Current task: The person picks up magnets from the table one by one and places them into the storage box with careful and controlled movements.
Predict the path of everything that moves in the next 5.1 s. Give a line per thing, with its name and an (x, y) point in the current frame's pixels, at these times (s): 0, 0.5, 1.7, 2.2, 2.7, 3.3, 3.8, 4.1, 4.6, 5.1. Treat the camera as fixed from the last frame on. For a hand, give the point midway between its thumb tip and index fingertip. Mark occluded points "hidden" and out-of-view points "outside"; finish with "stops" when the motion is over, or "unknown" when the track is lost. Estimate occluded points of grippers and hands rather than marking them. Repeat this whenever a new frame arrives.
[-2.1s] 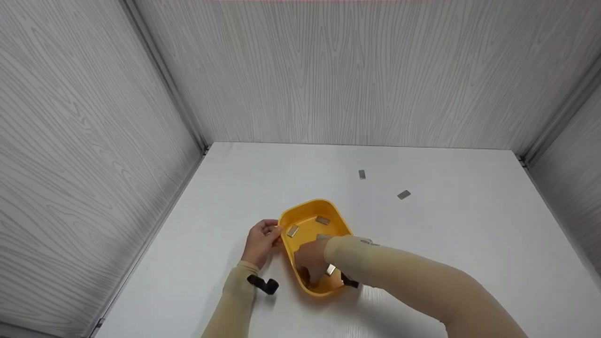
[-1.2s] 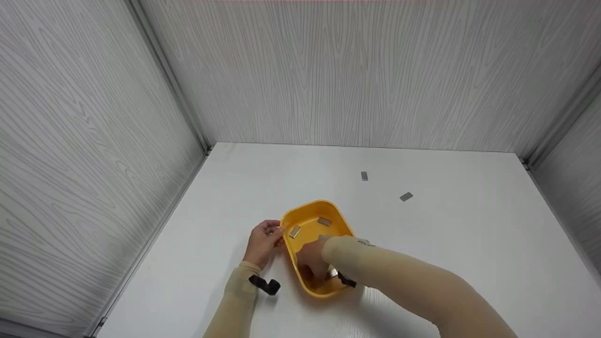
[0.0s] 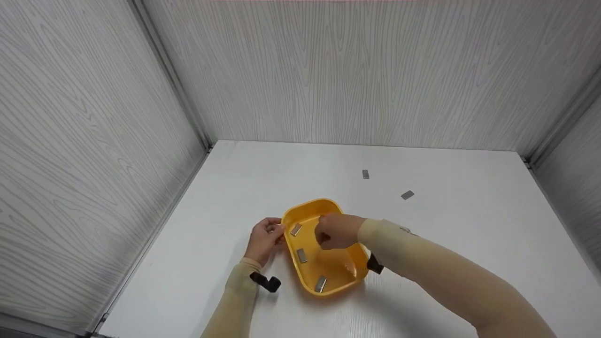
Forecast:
yellow plastic storage box: (325, 247) (325, 247) (338, 228) (339, 217) stops
left hand: (280, 218) (280, 217) (300, 205) (302, 192) (302, 189) (296, 200) (305, 210) stops
right hand: (319, 242) (352, 229) (362, 215) (363, 205) (363, 202) (381, 197) (416, 189) (416, 188) (408, 192) unknown

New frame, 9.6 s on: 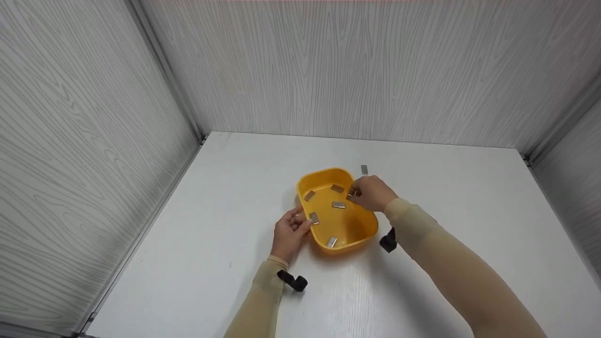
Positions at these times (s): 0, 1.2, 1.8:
small rectangular silver magnet: (352, 194) (338, 212) hidden
right hand: (345, 194) (333, 209) unknown

